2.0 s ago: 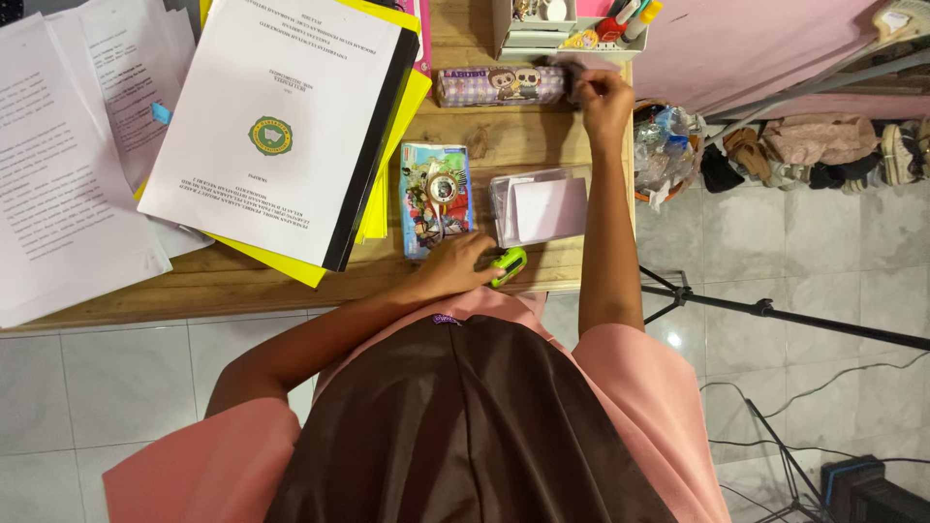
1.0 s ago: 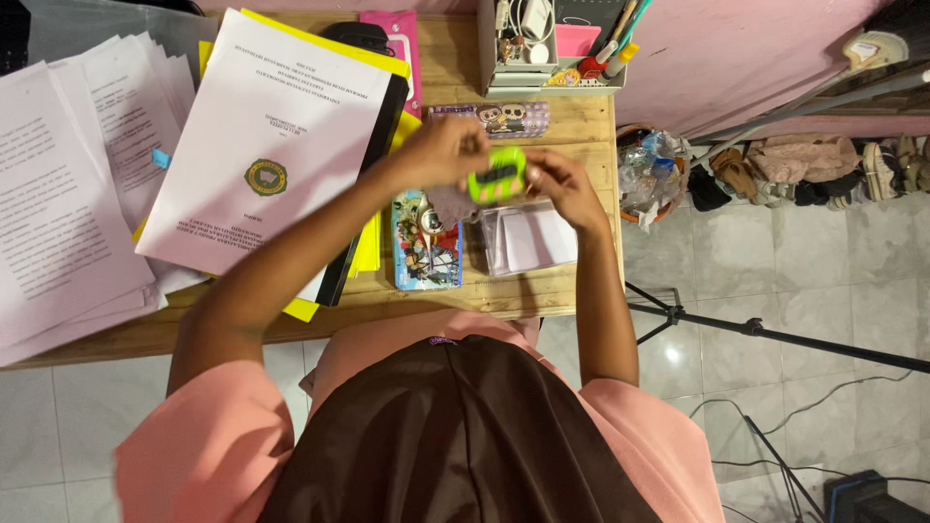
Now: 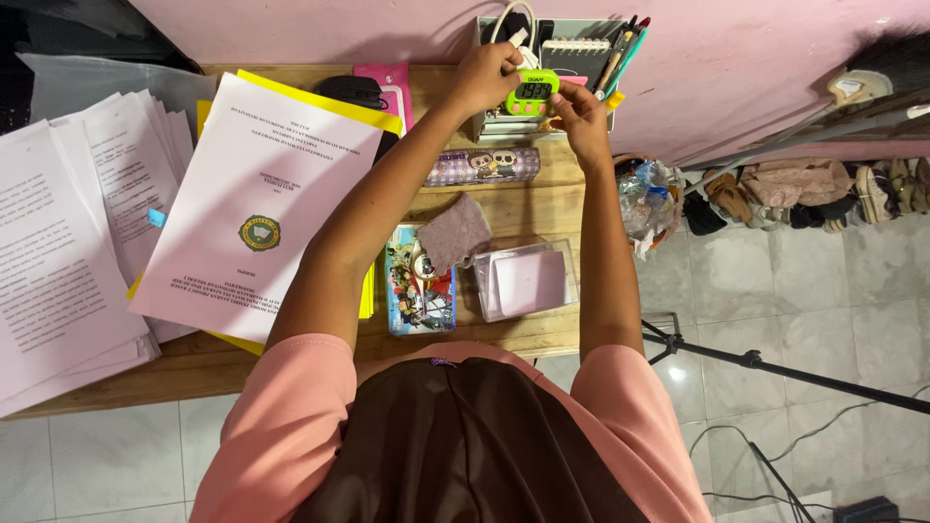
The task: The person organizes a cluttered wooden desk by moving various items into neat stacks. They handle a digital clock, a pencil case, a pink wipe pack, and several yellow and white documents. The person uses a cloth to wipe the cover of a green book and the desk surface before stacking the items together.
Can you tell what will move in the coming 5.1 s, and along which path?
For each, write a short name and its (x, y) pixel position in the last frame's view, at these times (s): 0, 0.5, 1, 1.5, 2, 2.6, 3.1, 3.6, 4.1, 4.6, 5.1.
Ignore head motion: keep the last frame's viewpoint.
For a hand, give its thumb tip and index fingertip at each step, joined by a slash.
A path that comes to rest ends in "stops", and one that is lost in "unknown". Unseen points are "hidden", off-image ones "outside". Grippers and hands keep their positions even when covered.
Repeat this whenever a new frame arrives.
mauve cloth: (453, 232) (453, 232) (453, 232) (453, 232) (453, 232) (453, 232) (453, 232) (453, 232) (453, 232) (453, 232) (461, 183)
clear plastic box of cards: (523, 280) (523, 280) (541, 267) (601, 180) (593, 184) (573, 184) stops
purple checkered pencil case: (482, 166) (482, 166) (482, 166) (496, 157) (497, 174) (553, 200) (491, 252) (607, 183) (601, 167) (600, 182) (600, 182)
blue cartoon-printed pack: (420, 280) (420, 280) (420, 280) (420, 280) (420, 280) (420, 280) (420, 280) (420, 280) (420, 280) (423, 302) (432, 292)
round metallic trinket: (423, 266) (423, 266) (423, 266) (423, 266) (423, 266) (423, 266) (423, 266) (423, 266) (423, 266) (423, 266) (443, 272)
left hand: (517, 77)/(517, 63) (497, 227)/(500, 194) (516, 305)/(499, 275) (475, 182)/(471, 130) (467, 190)/(469, 151) (511, 260)/(488, 203) (402, 263)/(384, 169) (455, 237)/(407, 183) (455, 302)/(434, 263) (444, 337)/(428, 290) (433, 304)/(395, 268)
right hand: (555, 96)/(551, 85) (582, 184)/(584, 176) (581, 275)/(587, 268) (615, 208)/(606, 207) (560, 227)/(607, 205) (595, 254)/(605, 204) (563, 304)/(602, 253) (623, 233)/(648, 214) (588, 211)/(622, 185) (491, 269)/(503, 222) (504, 214)/(513, 175)

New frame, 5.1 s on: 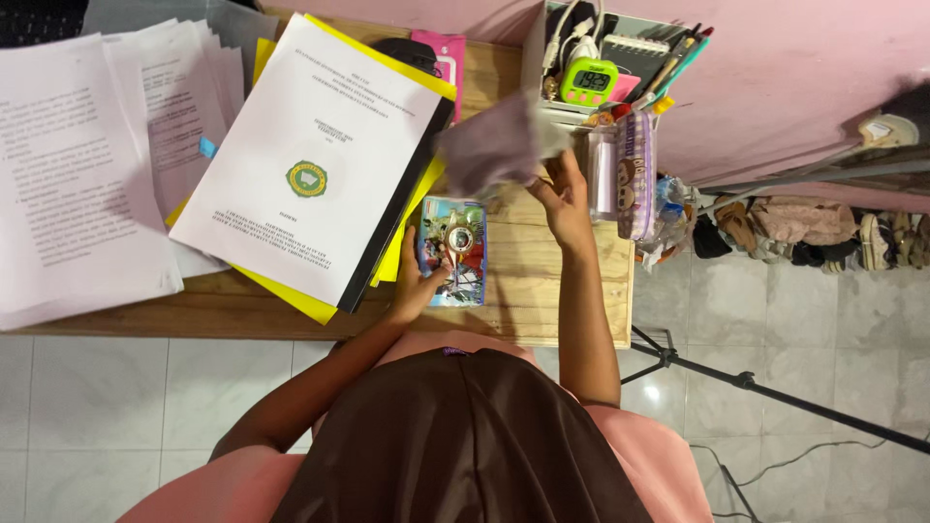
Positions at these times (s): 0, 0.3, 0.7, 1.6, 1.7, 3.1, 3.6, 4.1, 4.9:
mauve cloth: (497, 144) (469, 179) stops
blue cartoon-printed pack: (452, 251) (464, 260) (447, 254) (260, 100) (259, 115) (469, 254) (467, 253) (467, 252) (477, 236)
round metallic trinket: (461, 238) (472, 246) (476, 255) (308, 101) (304, 105) hidden hidden hidden hidden
pink baby wipes pack: (442, 67) (442, 67) (442, 67) (439, 55) (444, 49) (479, 138) (479, 138) (479, 138) (485, 122)
left hand: (447, 268)/(413, 230) (450, 261)/(438, 241) (450, 267)/(439, 237) (293, 135)/(286, 113) (294, 141)/(280, 117) (456, 269)/(447, 251) (456, 269)/(446, 251) (455, 270)/(444, 250) (445, 246)/(458, 239)
right hand: (533, 181)/(546, 144) (492, 249)/(496, 227) (487, 127)/(485, 125) (457, 60)/(454, 53) (470, 45)/(463, 35) (617, 90)/(611, 60) (601, 105)/(611, 93) (591, 105)/(611, 97) (518, 154)/(523, 154)

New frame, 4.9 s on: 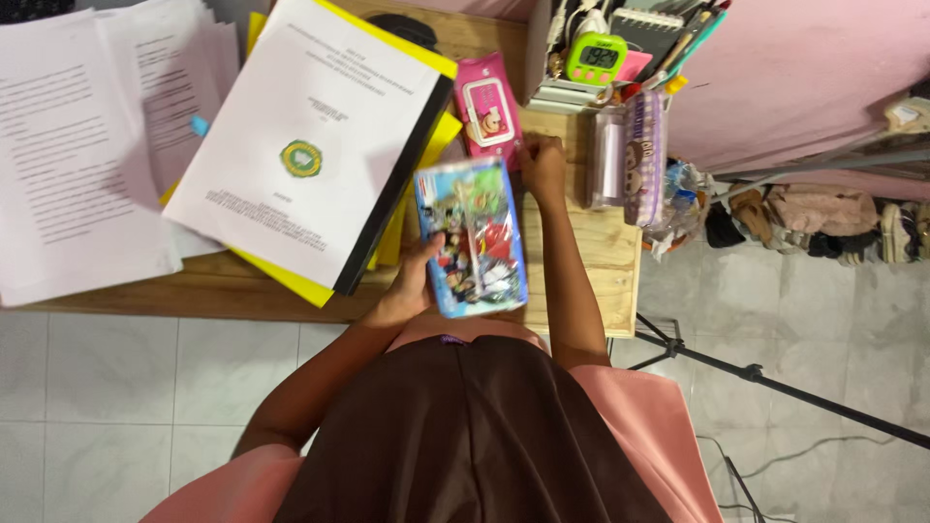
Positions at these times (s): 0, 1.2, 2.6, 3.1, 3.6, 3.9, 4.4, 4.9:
purple checkered pencil case: (645, 158) (645, 158) (645, 158) (693, 159) (719, 141) (713, 139) (715, 135) (722, 141)
blue cartoon-printed pack: (471, 237) (417, 176) (516, 144) (537, 156) (603, 120) (597, 119) (595, 122) (597, 129)
pink baby wipes pack: (488, 110) (470, 230) (550, 161) (573, 178) (636, 152) stops
left hand: (440, 241)/(454, 233) (426, 180)/(473, 168) (544, 155)/(515, 133) (560, 174)/(528, 138) (624, 142)/(596, 102) (624, 151)/(590, 108) (619, 157)/(586, 119) (618, 190)/(602, 144)
right hand: (520, 147)/(526, 146) (506, 157)/(491, 152) (607, 225)/(653, 216) (651, 202)/(656, 198) (696, 187)/(695, 172) (690, 185)/(687, 168) (698, 182)/(696, 164) (712, 188)/(705, 167)

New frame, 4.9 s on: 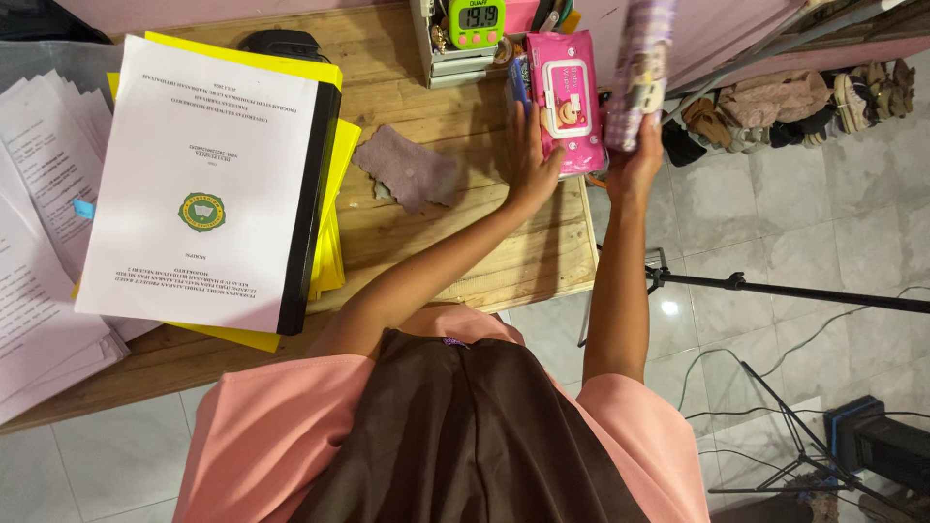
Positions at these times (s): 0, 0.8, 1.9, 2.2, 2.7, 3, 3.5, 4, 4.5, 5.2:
purple checkered pencil case: (641, 70) (648, 84) (507, 141) (493, 160) (521, 133) (539, 124) (586, 90) (562, 104) stops
blue cartoon-printed pack: (522, 87) (539, 83) (542, 119) (542, 119) (537, 102) (569, 101) (620, 184) (480, 240) (460, 123) (461, 112)
pink baby wipes pack: (565, 103) (581, 107) (582, 107) (582, 107) (573, 104) (612, 95) (664, 189) (515, 225) (495, 135) (498, 132)
left hand: (561, 144)/(531, 102) (565, 137)/(551, 92) (520, 166)/(478, 131) (502, 169)/(470, 137) (533, 141)/(488, 107) (548, 133)/(509, 102) (614, 107)/(558, 71) (451, 131)/(451, 116) (497, 125)/(463, 94) (495, 136)/(458, 110)
right hand: (654, 120)/(644, 98) (642, 134)/(643, 120) (514, 204)/(533, 176) (600, 173)/(643, 152) (584, 133)/(607, 126) (629, 131)/(645, 123) (662, 224)/(671, 202) (537, 249)/(544, 219) (614, 137)/(641, 118) (598, 120)/(600, 104)

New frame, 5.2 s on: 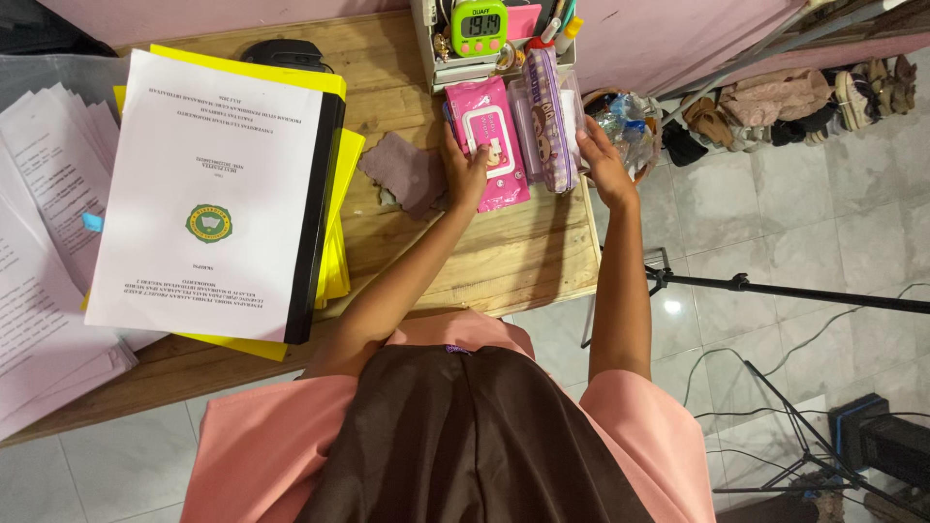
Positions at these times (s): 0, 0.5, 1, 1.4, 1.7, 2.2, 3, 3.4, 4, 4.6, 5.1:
mauve cloth: (403, 173) (403, 173) (366, 185) (369, 318) (302, 312) stops
blue cartoon-printed pack: (450, 123) (295, 187) stops
pink baby wipes pack: (487, 142) (456, 143) stops
white bound document bundled with yellow one: (215, 198) (215, 198) (215, 198) (215, 198) (215, 198) (247, 195) (264, 223) (298, 267) (176, 319) (10, 332) outside
stack of yellow bound documents: (336, 267) (336, 267) (336, 267) (336, 267) (336, 267) (336, 267) (336, 267) (336, 267) (336, 267) (336, 267) (256, 204)
left hand: (485, 146)/(448, 121) (475, 226)/(511, 192) outside/(543, 493) outside/(85, 347) (185, 317)/(142, 334) (247, 298)/(233, 285) (241, 301)/(206, 285) (255, 329)/(242, 309) (197, 391)/(190, 380) (10, 402)/outside (306, 294)/(302, 295)
right hand: (583, 130)/(585, 115) (597, 182)/(615, 154) (392, 199)/(385, 180) (398, 217)/(390, 212) (344, 51)/(349, 34) (371, 108)/(379, 89) (338, 143)/(341, 89) (392, 204)/(393, 136) (221, 221)/(194, 160) (90, 174)/(67, 149) (314, 80)/(285, 59)

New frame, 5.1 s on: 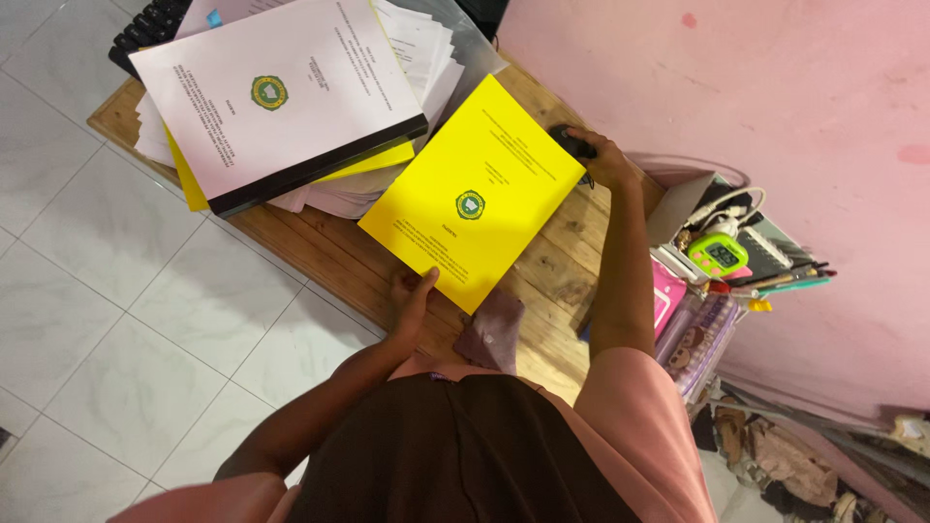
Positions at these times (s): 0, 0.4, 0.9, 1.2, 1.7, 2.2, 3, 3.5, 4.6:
stack of yellow bound documents: (472, 193) (483, 178) (489, 168) (458, 194) (346, 105) (401, 89) (365, 67) (368, 79) (359, 86)
black computer mouse: (573, 142) (596, 141) (599, 162) (597, 166) (518, 195) (512, 205) (512, 205) (512, 205) (435, 226)
green book: hidden hidden hidden hidden (457, 210) (457, 210) (442, 186) (491, 283) (525, 362)
left hand: (432, 274)/(421, 268) (434, 244)/(430, 232) (444, 235)/(446, 229) (359, 250)/(369, 225) (233, 172)/(270, 112) (299, 138)/(329, 96) (286, 132)/(304, 104) (292, 122)/(315, 95) (279, 137)/(301, 102)
right hand: (570, 160)/(568, 133) (592, 156)/(595, 135) (579, 186)/(603, 157) (577, 186)/(603, 158) (493, 213)/(522, 188) (502, 243)/(527, 216) (438, 234)/(443, 233) (549, 326)/(549, 285) (418, 233)/(439, 200)

